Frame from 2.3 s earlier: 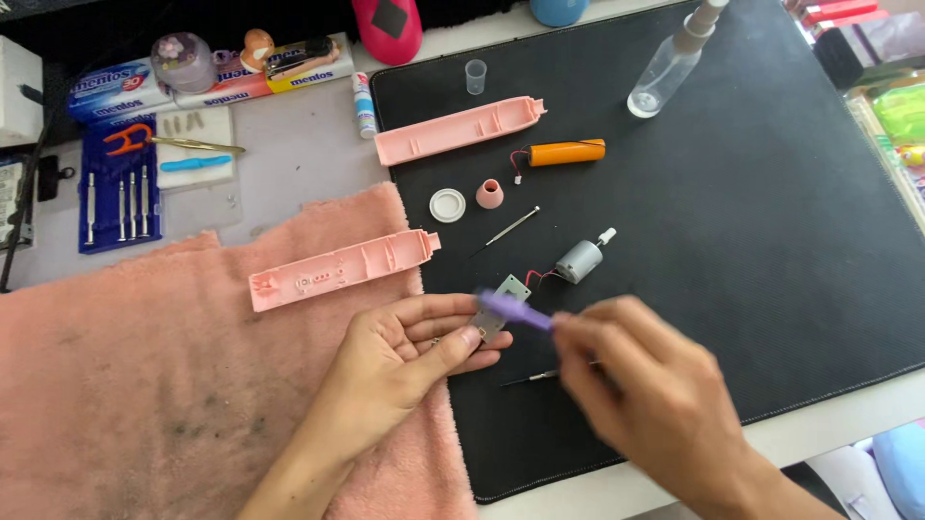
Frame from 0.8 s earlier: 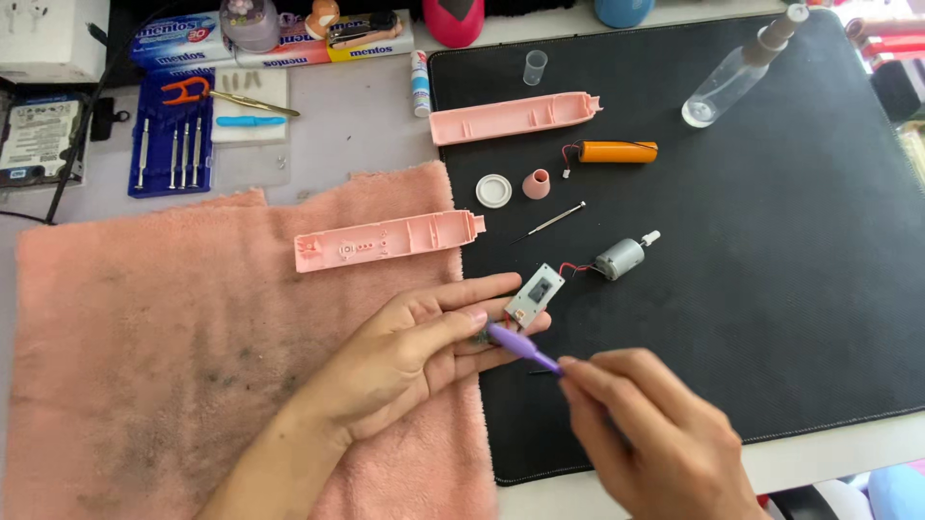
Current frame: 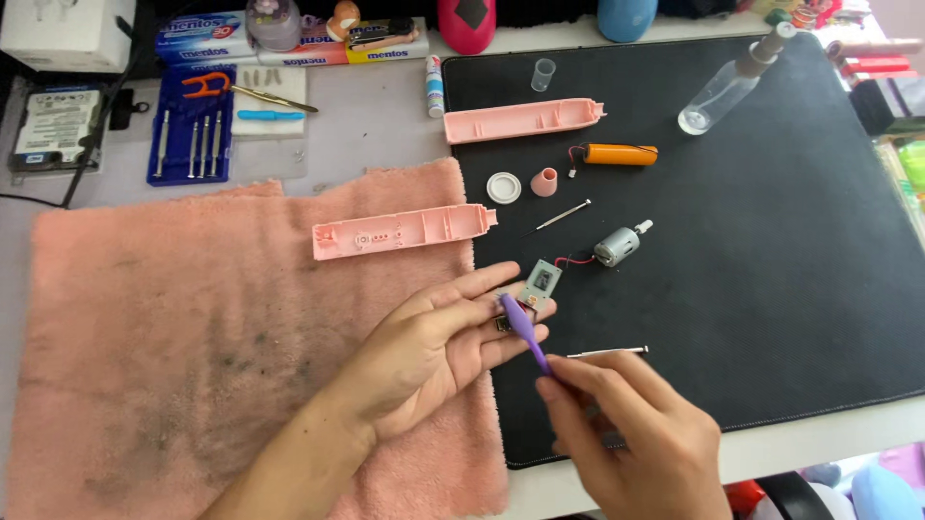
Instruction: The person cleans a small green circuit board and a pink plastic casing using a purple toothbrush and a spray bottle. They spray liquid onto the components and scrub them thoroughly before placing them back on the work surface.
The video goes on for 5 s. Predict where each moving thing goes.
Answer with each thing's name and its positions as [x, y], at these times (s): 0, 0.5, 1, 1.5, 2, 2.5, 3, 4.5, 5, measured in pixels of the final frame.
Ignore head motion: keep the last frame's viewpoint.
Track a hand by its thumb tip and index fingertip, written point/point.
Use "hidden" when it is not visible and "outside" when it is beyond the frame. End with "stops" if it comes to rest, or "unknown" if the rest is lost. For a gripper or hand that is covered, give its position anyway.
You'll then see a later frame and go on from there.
purple toothbrush: [538, 354] [541, 359] [552, 368] [640, 325] [665, 257] [669, 286] [601, 341] [545, 294] [562, 274]
green circuit board with wired motor: [541, 283] [542, 282] [535, 281] [526, 282] [545, 283] [553, 311] [537, 311] [553, 313] [559, 307]
left hand: [490, 305]/[517, 265] [500, 321]/[504, 261] [498, 319]/[513, 243] [503, 315]/[489, 263] [492, 304]/[501, 258] [499, 321]/[498, 325] [500, 334]/[503, 278] [502, 316]/[483, 220] [506, 308]/[476, 208]
right hand: [551, 386]/[550, 377] [551, 388]/[547, 387] [564, 405]/[556, 400] [656, 365]/[648, 354] [678, 281]/[676, 261] [679, 303]/[676, 290] [619, 375]/[616, 366] [561, 291]/[542, 287] [573, 269]/[562, 262]

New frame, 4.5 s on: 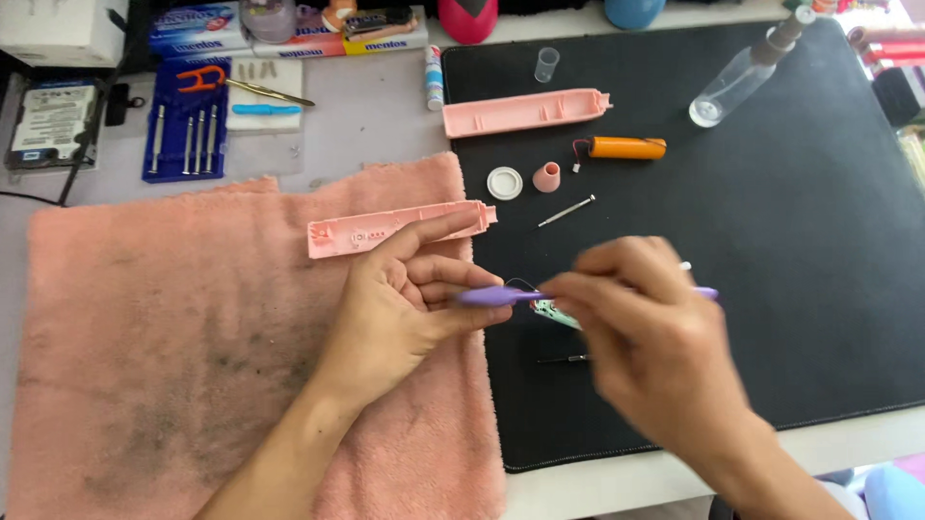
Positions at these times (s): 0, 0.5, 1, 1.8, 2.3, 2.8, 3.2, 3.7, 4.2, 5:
purple toothbrush: [546, 295] [563, 275] [512, 283] [547, 261] [543, 263] [700, 229] [696, 277] [689, 281] [540, 297] [587, 242]
green circuit board with wired motor: [555, 313] [559, 309] [541, 301] [552, 301] [552, 294] [554, 297] [554, 304] [540, 290] [361, 286] [318, 325]
left hand: [502, 317]/[483, 217] [506, 308]/[476, 204] [503, 308]/[476, 209] [497, 296]/[472, 204] [495, 300]/[471, 214] [502, 302]/[483, 219] [506, 303]/[489, 231] [494, 282]/[490, 228] [266, 289]/[266, 249] [314, 276]/[313, 227]
right hand: [564, 291]/[544, 288] [576, 269]/[564, 261] [532, 278]/[515, 273] [558, 254]/[544, 258] [559, 257]/[545, 256] [658, 264]/[666, 212] [674, 297]/[652, 252] [671, 296]/[653, 257] [488, 321]/[505, 276] [565, 267]/[562, 244]

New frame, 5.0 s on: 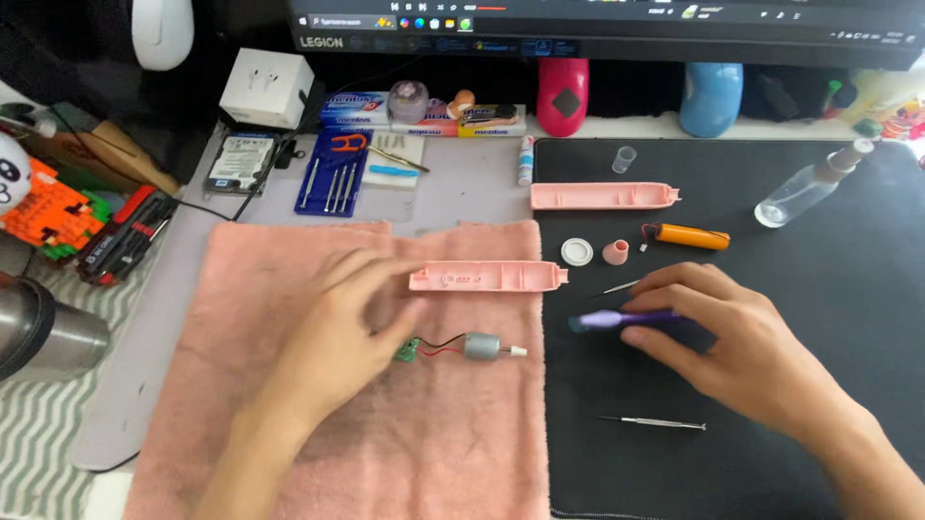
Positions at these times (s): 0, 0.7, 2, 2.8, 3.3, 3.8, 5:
purple toothbrush: [653, 316] [630, 329] [628, 348] [628, 348] [628, 348] [625, 316] [587, 285]
pink casing half with printed markings: [486, 276] [490, 278] [468, 258] [461, 255] stops
round white cap: [577, 251] [577, 251] [578, 251] [510, 313] [492, 302] [503, 302] [514, 305]
white plastic ring: [577, 251] [577, 251] [576, 251] [554, 316] [577, 303] stops
left hand: [421, 306]/[424, 269] [461, 290]/[481, 224] [447, 266]/[454, 233] [516, 334]/[527, 254] [507, 329]/[512, 243] [509, 331]/[507, 263] [512, 316]/[511, 221]
right hand: [631, 335]/[630, 314] [621, 339]/[608, 323] [575, 263]/[585, 266] [559, 335]/[557, 325] [628, 336]/[631, 323] [632, 323]/[622, 319] [598, 297]/[602, 292]

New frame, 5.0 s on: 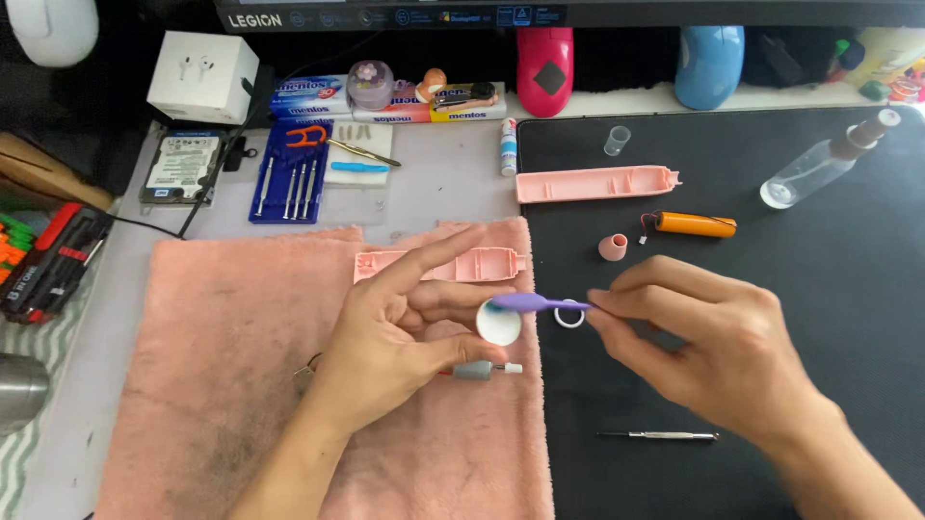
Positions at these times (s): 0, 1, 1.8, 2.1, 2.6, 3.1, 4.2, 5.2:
purple toothbrush: [581, 305] [649, 366] [689, 364] [689, 364] [689, 364] [689, 364] [617, 360] [596, 321]
round white cap: [497, 322] [488, 312] [494, 320] [497, 328] [497, 332] [495, 325] [484, 302] [503, 326]
clear spray bottle: [821, 165] [821, 165] [687, 243] [569, 365] [558, 370] [720, 278] [739, 269] [739, 269]
left hand: [495, 345]/[488, 231] [497, 349]/[495, 295] [505, 356]/[507, 261] [518, 363]/[507, 270] [516, 375]/[510, 268] [505, 362]/[503, 266] [497, 340]/[486, 248] [507, 362]/[481, 223]
right hand: [592, 314]/[597, 308] [631, 349]/[638, 328] [639, 286]/[679, 197] [550, 375]/[507, 317] [544, 385]/[510, 332] [694, 291]/[704, 242] [629, 371]/[627, 357] [620, 326]/[622, 316]

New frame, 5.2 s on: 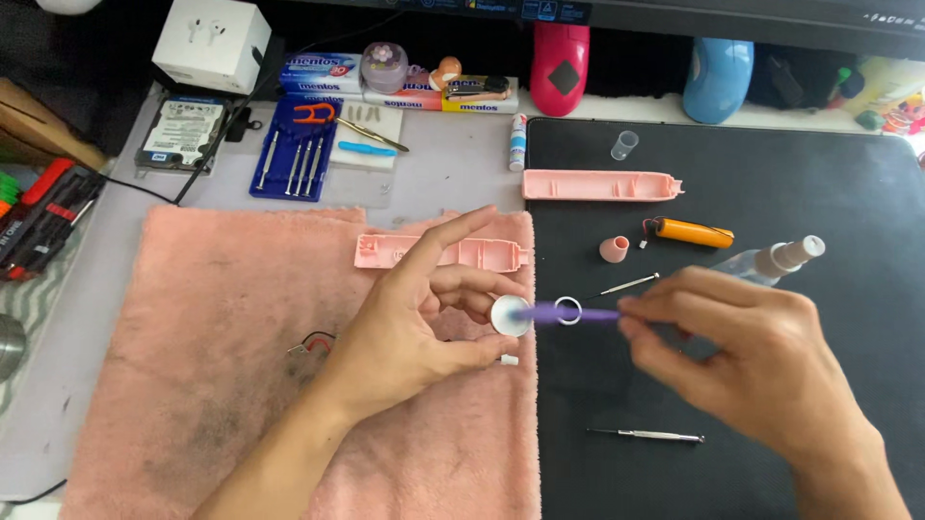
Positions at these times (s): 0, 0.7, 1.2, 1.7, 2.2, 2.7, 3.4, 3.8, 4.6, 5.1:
purple toothbrush: [607, 315] [602, 299] [578, 322] [623, 285] [588, 294] [582, 311] [593, 310] [594, 306] [603, 294] [628, 276]
round white cap: [510, 315] [510, 310] [504, 306] [495, 296] [500, 297] [496, 295] [510, 314] [502, 317] [497, 288] [460, 265]
left hand: [512, 351]/[496, 212] [514, 346]/[492, 212] [513, 350]/[485, 207] [507, 333]/[492, 217] [511, 331]/[509, 243] [505, 342]/[486, 229] [522, 341]/[530, 296] [505, 315]/[511, 280] [502, 326]/[485, 227] [474, 299]/[432, 198]
right hand: [625, 324]/[627, 314] [613, 307]/[615, 296] [592, 330]/[598, 319] [642, 290]/[651, 287] [598, 301]/[603, 293] [592, 316]/[589, 310] [598, 313]/[602, 310] [604, 312]/[605, 308] [606, 301]/[612, 303] [636, 282]/[635, 275]

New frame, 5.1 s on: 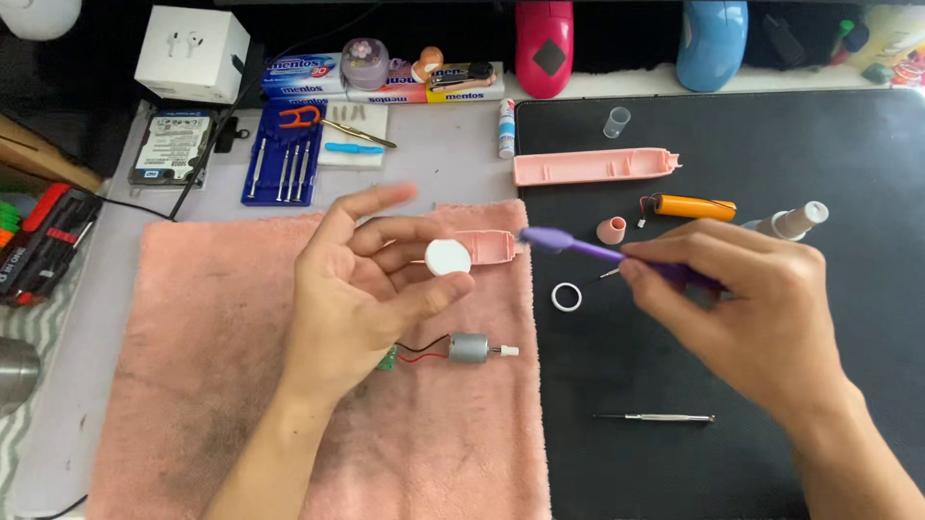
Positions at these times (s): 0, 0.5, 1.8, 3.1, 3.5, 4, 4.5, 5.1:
purple toothbrush: [616, 257] [600, 260] [610, 271] [580, 294] [579, 297] [573, 302] [578, 300] [580, 310]
round white cap: [447, 259] [496, 291] hidden hidden [509, 280] stops
white plastic ring: [567, 296] [567, 296] [541, 322] [512, 302] [507, 301] [496, 296] [496, 298] [506, 319]
left hand: [463, 292]/[414, 192] [505, 314]/[512, 261] [552, 343]/[535, 307] [518, 331]/[492, 224] [516, 331]/[484, 223] [504, 328]/[475, 226] [506, 335]/[479, 225] [508, 343]/[505, 292]
right hand: [629, 262]/[628, 255] [611, 269]/[608, 253] [556, 320]/[563, 300] [586, 304]/[585, 289] [587, 305]/[589, 290] [583, 313]/[582, 303] [589, 309]/[590, 295] [579, 317]/[590, 296]

